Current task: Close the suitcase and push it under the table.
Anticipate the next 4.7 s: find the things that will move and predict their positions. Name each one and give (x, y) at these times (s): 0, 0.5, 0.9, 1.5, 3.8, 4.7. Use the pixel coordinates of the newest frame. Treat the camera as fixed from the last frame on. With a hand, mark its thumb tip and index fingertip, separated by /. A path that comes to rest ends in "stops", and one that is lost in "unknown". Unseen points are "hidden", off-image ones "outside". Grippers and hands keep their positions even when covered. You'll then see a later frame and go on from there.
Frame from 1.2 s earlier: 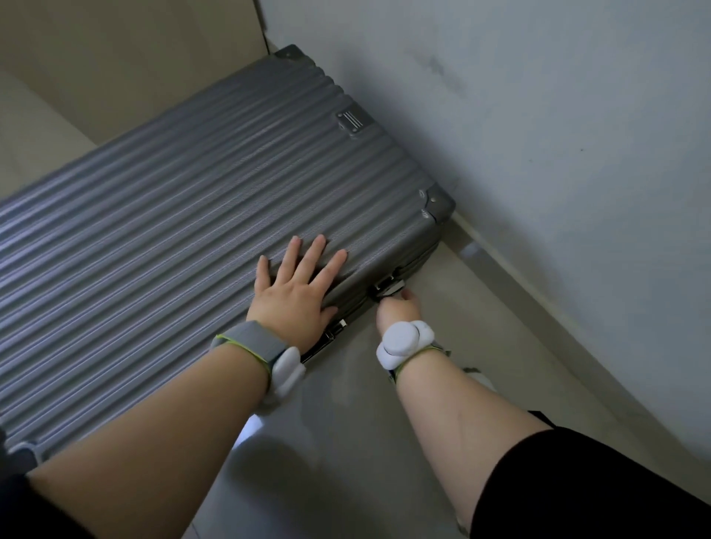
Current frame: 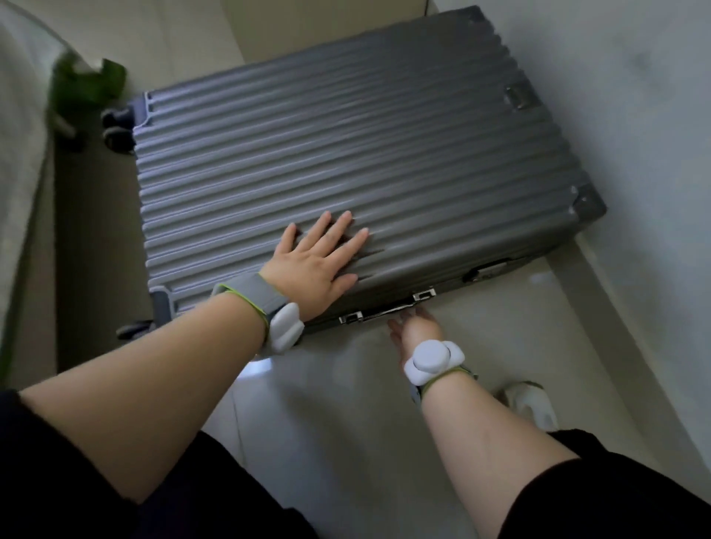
gray ribbed hard-shell suitcase: (355, 172) (355, 172) (355, 172) (355, 172) (305, 157) (401, 50)
left hand: (355, 269)/(365, 222) (263, 286)/(263, 244) (264, 287)/(269, 247) (264, 286)/(268, 249) (462, 211)/(438, 161) outside
right hand: (399, 318)/(398, 315) (291, 349)/(290, 347) (294, 345)/(286, 329) (304, 347)/(294, 347) (478, 224)/(481, 229) outside

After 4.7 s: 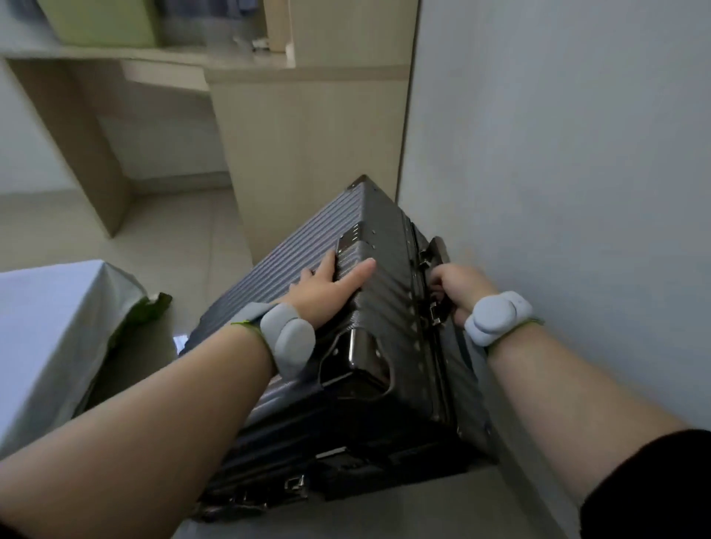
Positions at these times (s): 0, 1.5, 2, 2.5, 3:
gray ribbed hard-shell suitcase: (350, 356) (397, 191) (407, 162) (398, 148) (399, 139)
left hand: (376, 260)/(336, 249) (359, 174)/(307, 167) (375, 147)/(333, 143) (370, 138)/(332, 134) (364, 141)/(328, 131)
right hand: (427, 282)/(428, 284) (395, 174)/(409, 148) (404, 150)/(417, 130) (395, 143)/(408, 124) (418, 144)/(419, 120)

